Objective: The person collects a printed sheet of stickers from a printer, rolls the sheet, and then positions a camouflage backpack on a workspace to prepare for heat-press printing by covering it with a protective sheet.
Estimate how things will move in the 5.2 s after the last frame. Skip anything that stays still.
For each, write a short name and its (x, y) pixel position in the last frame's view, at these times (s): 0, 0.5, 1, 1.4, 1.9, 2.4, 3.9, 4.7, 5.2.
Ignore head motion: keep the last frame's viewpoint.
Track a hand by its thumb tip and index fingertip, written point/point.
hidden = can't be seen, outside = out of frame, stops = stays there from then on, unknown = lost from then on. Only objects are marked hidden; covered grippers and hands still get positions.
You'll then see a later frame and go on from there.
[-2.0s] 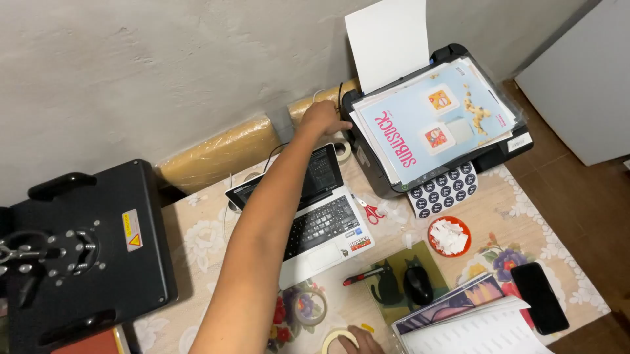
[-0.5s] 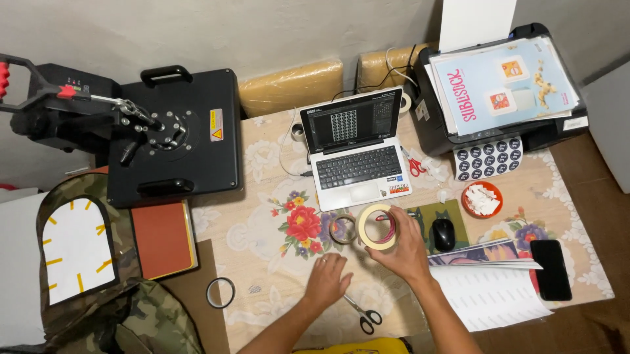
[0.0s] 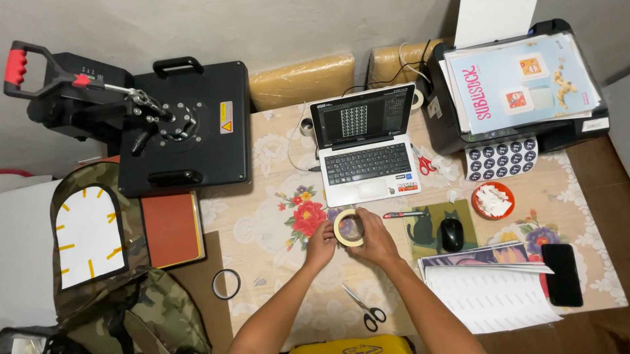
cream masking tape roll: (349, 228) (349, 227) (369, 228) (372, 229) stops
red bowl of white scraps: (492, 201) (492, 201) (492, 201) (492, 201) (492, 201) (493, 197) (432, 189) stops
left hand: (335, 241)/(331, 221) (343, 234)/(338, 221) (366, 232)/(359, 221) (366, 231)/(363, 222) (350, 246)/(338, 231) (391, 271)/(390, 253) (405, 279)/(407, 264) (424, 268)/(427, 253) (417, 275)/(423, 260)
right hand: (349, 252)/(355, 211) (349, 252)/(354, 207) (369, 251)/(377, 209) (374, 251)/(380, 211) (390, 260)/(416, 228) (475, 215)/(521, 198) (521, 171)/(501, 180) (514, 179)/(510, 172) (498, 168)/(498, 157)

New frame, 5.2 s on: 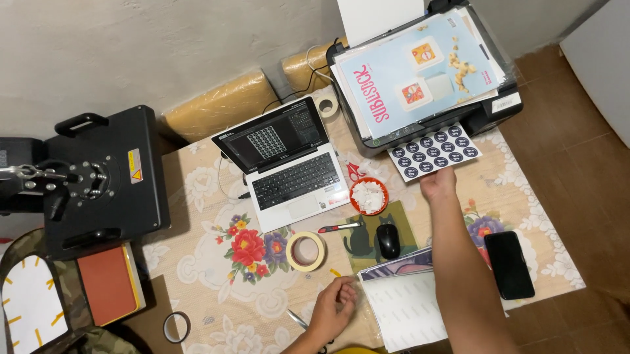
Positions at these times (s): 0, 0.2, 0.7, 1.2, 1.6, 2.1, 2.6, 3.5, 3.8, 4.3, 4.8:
left hand: (351, 299)/(357, 281) (352, 297)/(356, 280) (350, 298)/(353, 280) (348, 300)/(352, 282) (350, 301)/(352, 284) (351, 306)/(358, 292) (356, 313)/(365, 298) (380, 323)/(383, 313) stops
right hand: (436, 162)/(435, 150) (433, 160)/(432, 148) (430, 155)/(428, 143) (424, 153)/(422, 141) (425, 151)/(424, 139) (425, 153)/(423, 140) (425, 153)/(424, 139) (446, 190)/(457, 188) (446, 192)/(463, 191) (429, 196)/(447, 184) (454, 211)/(455, 199)

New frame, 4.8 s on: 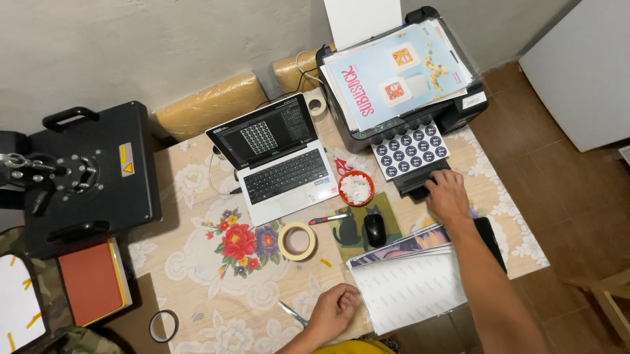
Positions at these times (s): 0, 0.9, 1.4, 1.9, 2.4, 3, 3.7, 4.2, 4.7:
black-handled scissors: (299, 318) (299, 318) (299, 318) (301, 332) (301, 319) (298, 327) (304, 318) (311, 324) (311, 324)
left hand: (357, 303)/(360, 295) (358, 305)/(360, 299) (348, 306)/(351, 298) (285, 320)/(286, 312) outside outside outside stops
right hand: (426, 197)/(427, 186) (433, 190)/(425, 190) (410, 227)/(406, 213) (299, 340)/(298, 316) (307, 337)/(310, 315) (302, 336)/(311, 313) (311, 326)/(315, 300) (317, 282)/(327, 267) (324, 262)/(325, 261)

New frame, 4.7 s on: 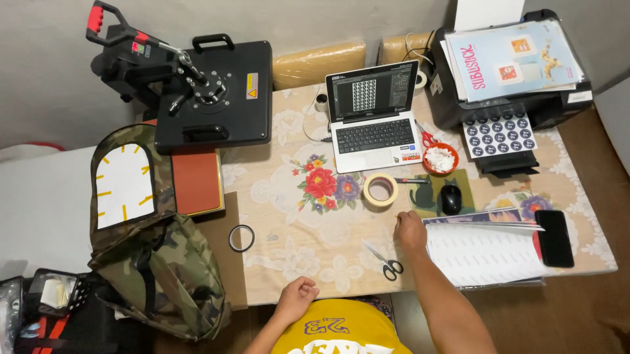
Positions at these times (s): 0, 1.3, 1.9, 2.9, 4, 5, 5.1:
stack of white sticker sheets: (482, 254) (482, 254) (482, 254) (482, 254) (461, 250) (474, 252) (475, 252)
left hand: (317, 289)/(315, 288) (340, 269)/(340, 268) (328, 266)/(331, 273) (322, 265)/(326, 268) (359, 270)/(359, 273) (402, 274)/(396, 274) (403, 274)/(397, 272)
right hand: (400, 218)/(398, 218) (339, 272)/(336, 266) (328, 276)/(326, 274) (328, 268)/(323, 261) (509, 212)/(509, 206) (526, 198)/(519, 191) (501, 222)/(496, 207)

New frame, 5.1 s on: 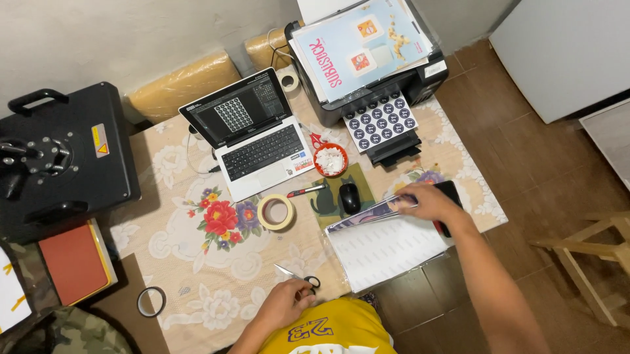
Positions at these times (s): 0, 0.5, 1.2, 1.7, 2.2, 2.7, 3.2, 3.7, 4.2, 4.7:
stack of white sticker sheets: (387, 245) (380, 247) (384, 244) (318, 245) (238, 260) (250, 268) (258, 268) (259, 275) (247, 291) (249, 291)
left hand: (314, 297)/(310, 295) (327, 297)/(324, 290) (323, 308)/(316, 305) (311, 326)/(304, 262) (240, 292)/(251, 264) (200, 295)/(201, 258) (223, 302)/(222, 277) (228, 287)/(234, 272) (223, 283)/(211, 256) (225, 301)/(228, 295)
right hand: (401, 211)/(396, 194) (400, 216)/(387, 213) (387, 220)/(377, 209) (360, 261)/(339, 248) (261, 324)/(266, 272) (292, 239)/(299, 212) (296, 239)/(295, 217) (286, 236)/(263, 238) (273, 249)/(231, 259) (282, 242)/(247, 247)

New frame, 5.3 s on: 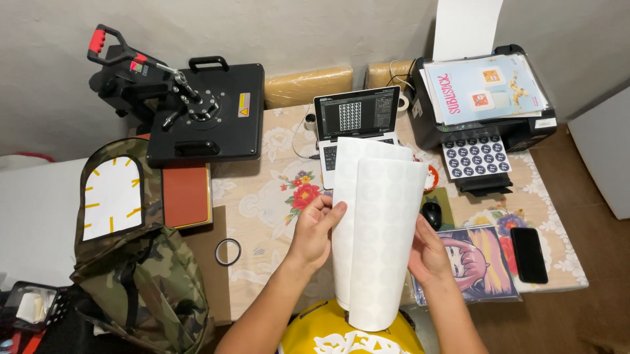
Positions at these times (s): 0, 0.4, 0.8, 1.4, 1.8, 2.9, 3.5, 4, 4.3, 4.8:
stack of white sticker sheets: (377, 234) (383, 233) (399, 238) (402, 241) (406, 243) (397, 237) (417, 231) (454, 240) (452, 257) (448, 270)
left hand: (341, 202)/(339, 206) (345, 210)/(344, 208) (361, 232)/(355, 199) (366, 238)/(366, 218) (373, 241)/(371, 219) (368, 236)/(360, 221) (378, 233)/(368, 214) (406, 256)/(404, 242) (397, 266)/(400, 249) (400, 285)/(395, 278)
right hand: (416, 216)/(405, 207) (428, 225)/(427, 214) (441, 231)/(445, 227) (454, 200)/(476, 179) (451, 198)/(478, 173) (420, 248)/(440, 223) (441, 269)/(456, 243) (448, 281)/(444, 262) (462, 288)/(448, 280) (465, 292)/(459, 292)

